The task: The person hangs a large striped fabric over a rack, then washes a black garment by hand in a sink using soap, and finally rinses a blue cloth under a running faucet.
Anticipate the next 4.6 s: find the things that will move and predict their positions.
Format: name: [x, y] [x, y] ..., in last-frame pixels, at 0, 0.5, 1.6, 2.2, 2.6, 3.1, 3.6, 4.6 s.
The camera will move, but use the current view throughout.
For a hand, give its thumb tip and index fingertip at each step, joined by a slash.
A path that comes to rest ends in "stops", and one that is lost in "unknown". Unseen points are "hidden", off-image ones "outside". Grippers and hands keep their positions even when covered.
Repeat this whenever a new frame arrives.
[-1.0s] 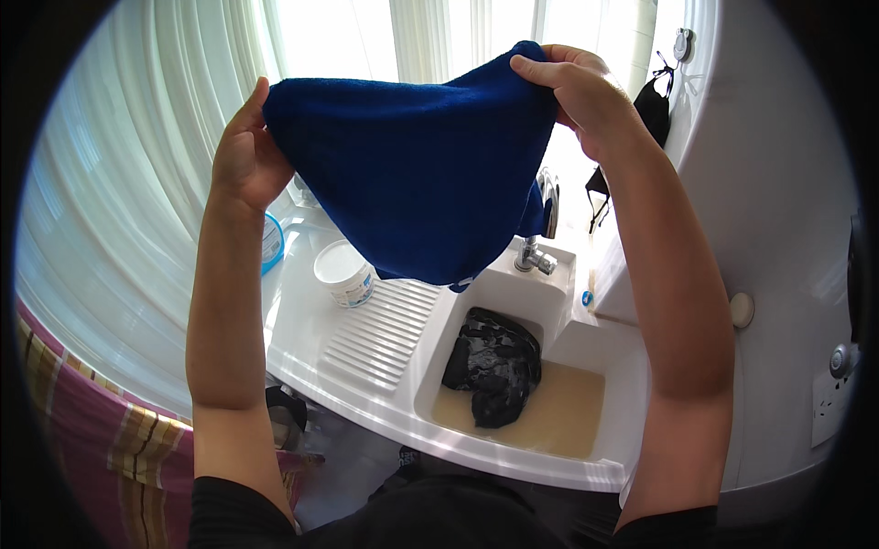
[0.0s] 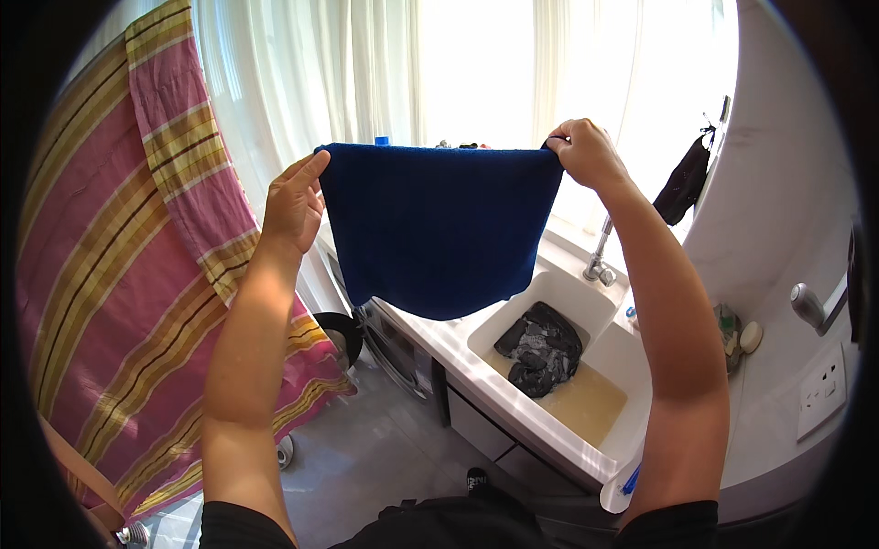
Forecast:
blue towel: [439, 226] [427, 220] [247, 201] [174, 173] [101, 179] [125, 29] [43, 176] hidden
left hand: [320, 149]/[327, 144] [306, 130]/[310, 121] [125, 109]/[154, 106] [147, 115]/[149, 65] [97, 142]/[99, 70] unknown
right hand: [553, 137]/[557, 145] [542, 133]/[542, 124] [323, 34]/[318, 45] [185, 188]/[194, 190] [206, 47]/[195, 43] unknown

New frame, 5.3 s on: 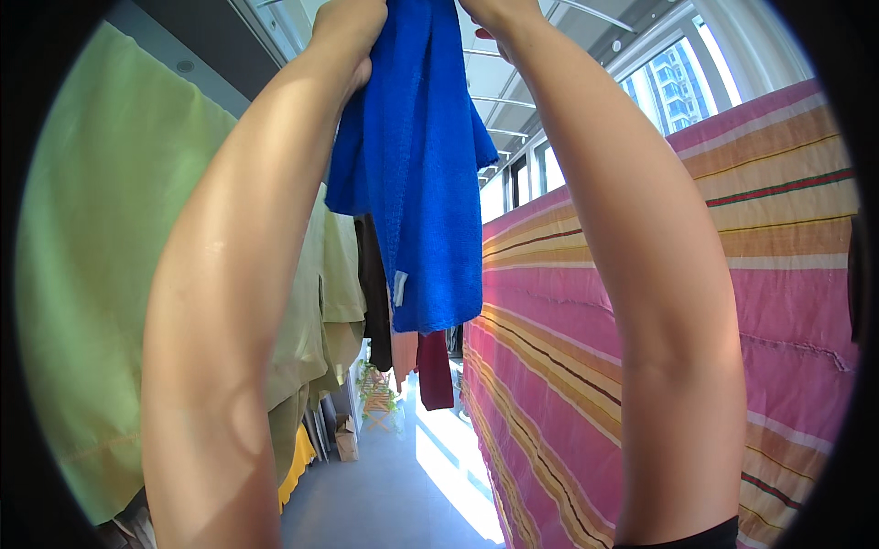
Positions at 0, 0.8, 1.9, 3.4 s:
blue towel: [415, 165] [425, 119] [459, 151] hidden
left hand: outside outside [322, 282]/[344, 257] unknown
right hand: outside outside [535, 319]/[583, 265] unknown

